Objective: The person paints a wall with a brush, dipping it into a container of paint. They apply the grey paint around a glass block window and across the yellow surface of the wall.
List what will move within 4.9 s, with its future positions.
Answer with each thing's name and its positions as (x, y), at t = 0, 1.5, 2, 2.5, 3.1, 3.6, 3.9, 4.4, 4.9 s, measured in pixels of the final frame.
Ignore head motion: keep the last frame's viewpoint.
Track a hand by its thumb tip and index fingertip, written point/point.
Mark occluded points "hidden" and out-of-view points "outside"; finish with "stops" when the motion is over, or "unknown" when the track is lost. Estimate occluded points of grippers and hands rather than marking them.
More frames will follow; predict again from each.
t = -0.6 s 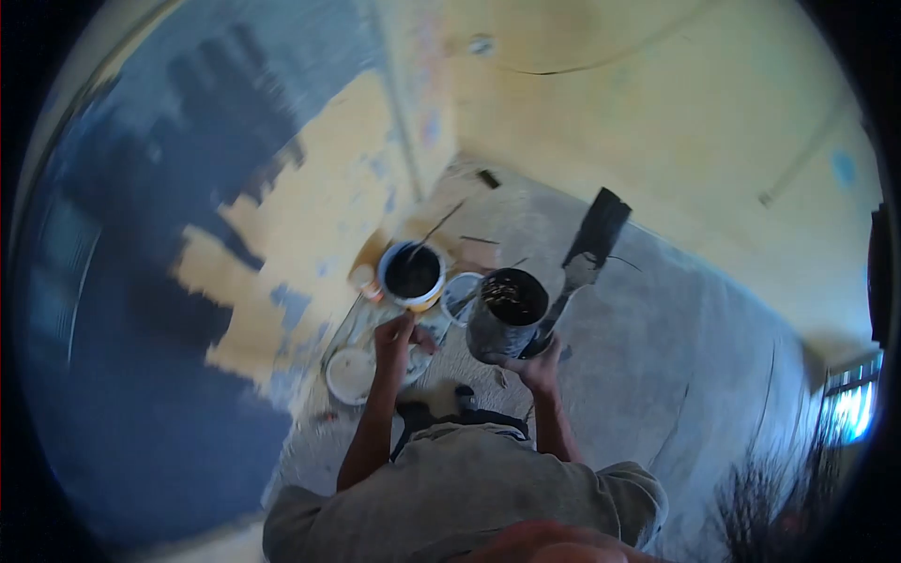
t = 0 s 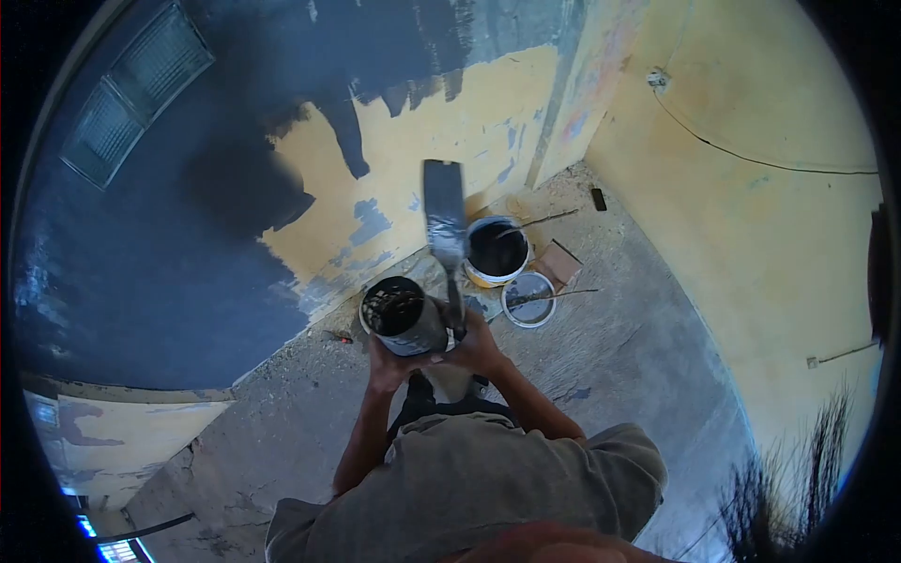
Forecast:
small grey paint can: (403, 317) (304, 236) (311, 248) (302, 260) (301, 250) (293, 244) (263, 245) (244, 267) (254, 254)
long-handled paintbrush: (448, 246) (414, 234) (244, 230) (252, 239) (318, 230) (344, 223) (347, 185) (303, 98) (350, 169)
left hand: (441, 366)/(409, 307) (299, 255)/(316, 225) (321, 273)/(303, 228) (307, 286)/(295, 241) (309, 271)/(292, 237) (305, 267)/(287, 237) (278, 260)/(260, 243) (264, 274)/(240, 266) (275, 261)/(251, 254)
right hand: (429, 358)/(432, 300) (468, 241)/(470, 248) (241, 228)/(251, 213) (250, 246)/(249, 240) (346, 199)/(349, 210) (381, 196)/(382, 209) (388, 183)/(377, 187) (322, 100)/(317, 103) (361, 173)/(356, 172)

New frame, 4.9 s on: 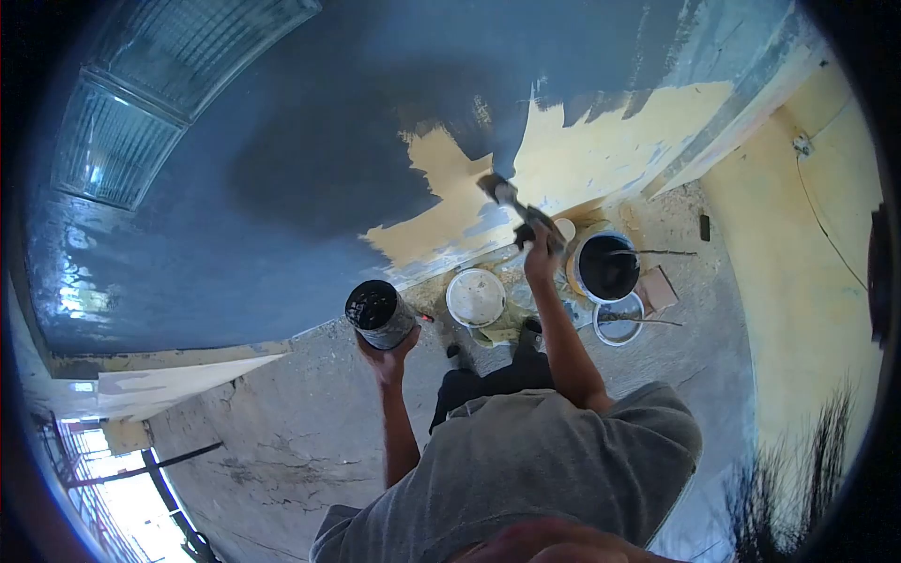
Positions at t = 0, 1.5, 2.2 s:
small grey paint can: (380, 314) (353, 317) (419, 318)
long-handled paintbrush: (521, 210) (518, 204) (570, 178)
left hand: (412, 331)/(374, 310) (385, 336)/(350, 310) (454, 343)/(412, 313)
right hand: (537, 222)/(527, 215) (537, 218)/(525, 212) (587, 193)/(574, 189)

